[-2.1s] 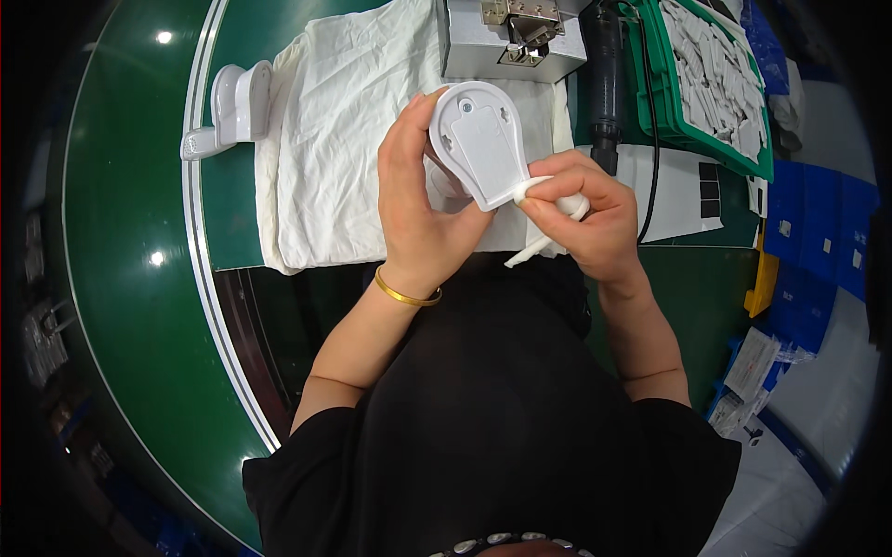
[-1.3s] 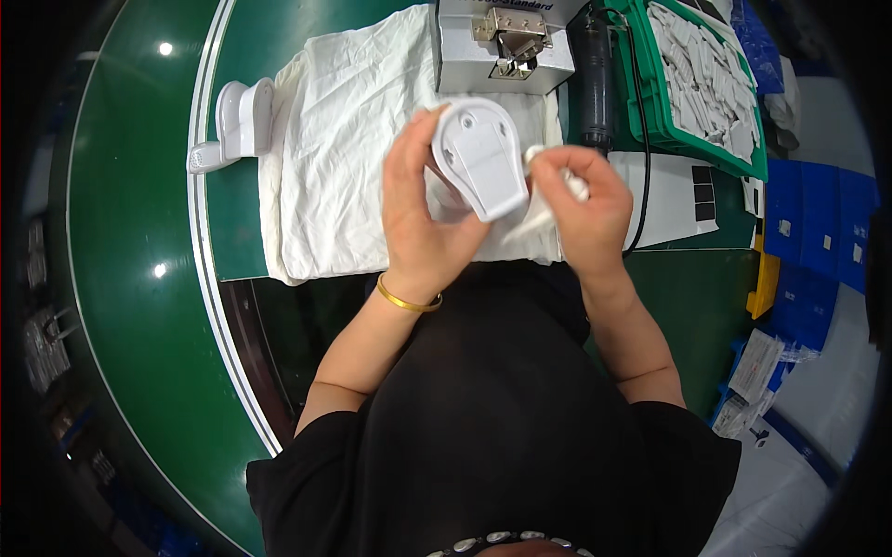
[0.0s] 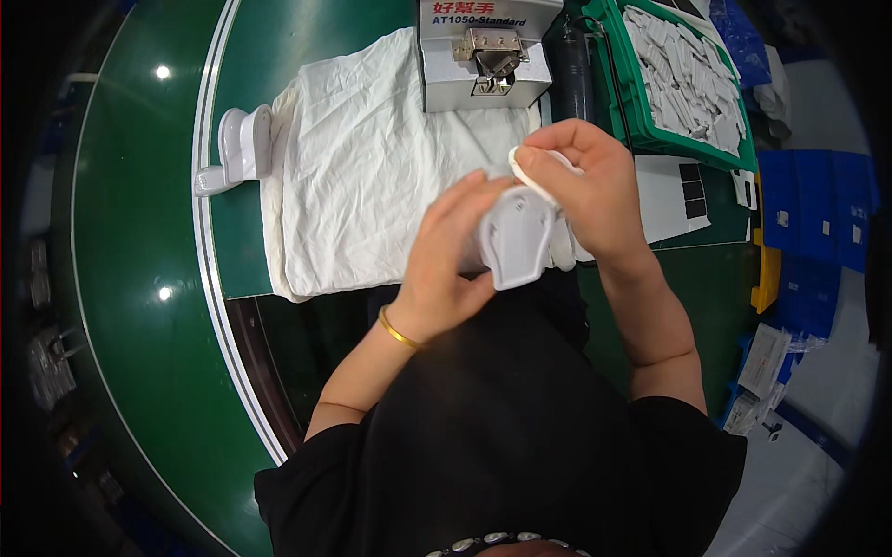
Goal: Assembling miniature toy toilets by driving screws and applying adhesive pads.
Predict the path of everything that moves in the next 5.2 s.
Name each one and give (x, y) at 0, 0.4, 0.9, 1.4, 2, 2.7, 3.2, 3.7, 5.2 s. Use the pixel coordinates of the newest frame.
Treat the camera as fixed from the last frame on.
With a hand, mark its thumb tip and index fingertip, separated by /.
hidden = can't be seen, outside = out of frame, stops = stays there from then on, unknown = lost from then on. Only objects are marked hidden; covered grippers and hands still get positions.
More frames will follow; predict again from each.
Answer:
white miniature toy toilet: (516, 237) (503, 225) (466, 205) (447, 188) outside outside hidden hidden hidden
white miniature toy toilet: (238, 150) (238, 150) (238, 150) (238, 150) (238, 150) (238, 142) (460, 233) (503, 232) (512, 257)
small white wiping cloth: (538, 170) (538, 168) (532, 130) stops
black electric screwdriver: (573, 81) (573, 81) (573, 81) (573, 81) (573, 81) (573, 81) (573, 81) (573, 81) (650, 44)
left hand: (506, 253)/(488, 177) (507, 253)/(483, 173) (497, 251)/(422, 144) (398, 216)/(410, 163) outside (255, 162)/(219, 123) (448, 256)/(417, 171) (495, 240)/(474, 178) (513, 291)/(521, 241)
right hand: (518, 166)/(523, 153) (510, 169)/(515, 156) (552, 116)/(567, 87) (474, 250)/(464, 183) (591, 164)/(594, 121) (518, 196)/(518, 186) (487, 242)/(471, 172) (525, 222)/(512, 184) outside

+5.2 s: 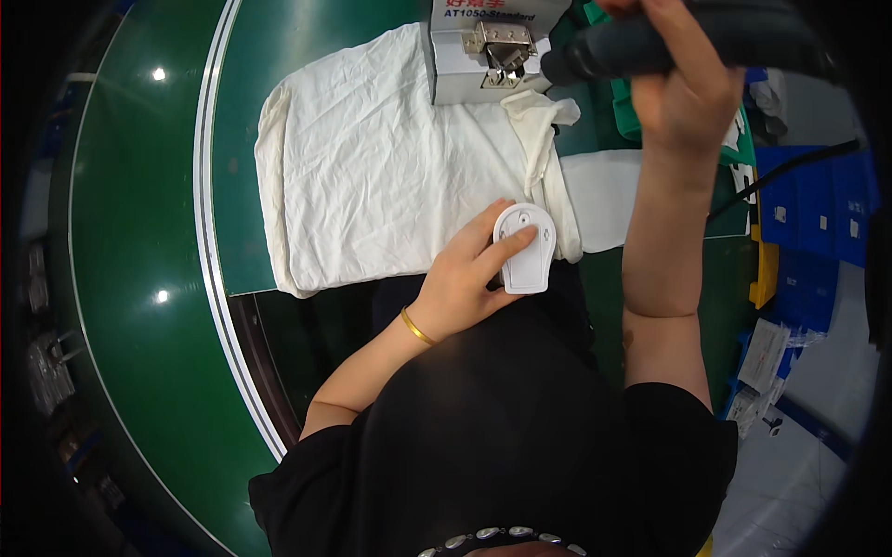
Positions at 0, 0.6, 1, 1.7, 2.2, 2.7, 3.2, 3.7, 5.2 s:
small white wiping cloth: (538, 124) (538, 124) (538, 124) (538, 124) (538, 124) (538, 124) (528, 130) (502, 203) (537, 267)
black electric screwdriver: (669, 39) (524, 1) (696, 135) (697, 238) (692, 247) (601, 92) (594, 112) stops
left hand: (524, 283)/(534, 231) (526, 286)/(544, 236) (523, 286)/(542, 238) (523, 286)/(544, 238) (524, 286)/(543, 237) (519, 287)/(468, 176) (522, 282)/(477, 184) (513, 286)/(466, 187) (513, 281)/(473, 187)
right hand: outside outside (716, 138)/(679, 20) (634, 254)/(671, 137) (606, 248)/(654, 168) (578, 86)/(588, 77) (530, 132)/(525, 106) (528, 212)/(504, 203) (553, 284)/(527, 275)

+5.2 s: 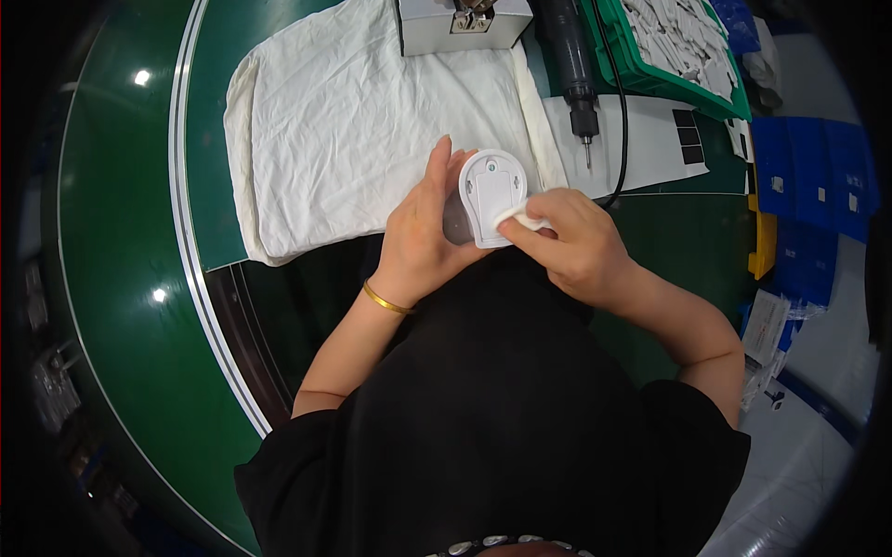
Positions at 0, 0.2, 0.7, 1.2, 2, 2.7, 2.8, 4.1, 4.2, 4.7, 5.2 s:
white miniature toy toilet: (489, 198) (490, 200) (485, 200) (489, 202) (491, 196) (454, 147) (461, 124) outside outside hidden hidden
small white wiping cloth: (520, 216) (530, 220) (506, 232) (585, 161) (548, 122) (557, 13) stops
left hand: (497, 236)/(444, 134) (499, 235)/(446, 135) (502, 236)/(449, 133) (500, 236)/(437, 130) (495, 236)/(436, 132) (464, 193)/(346, 95) (467, 179)/(369, 80) outside outside outside (639, 185)/(664, 151)
right hand: (540, 236)/(509, 225) (550, 240)/(521, 226) (530, 251)/(499, 247) (601, 174)/(576, 155) (556, 124)/(533, 113) (515, 245)/(486, 137) (498, 193)/(502, 115) (578, 81)/(568, 74) (577, 85)/(567, 79) (674, 106)/(668, 102) (677, 136)/(687, 124)

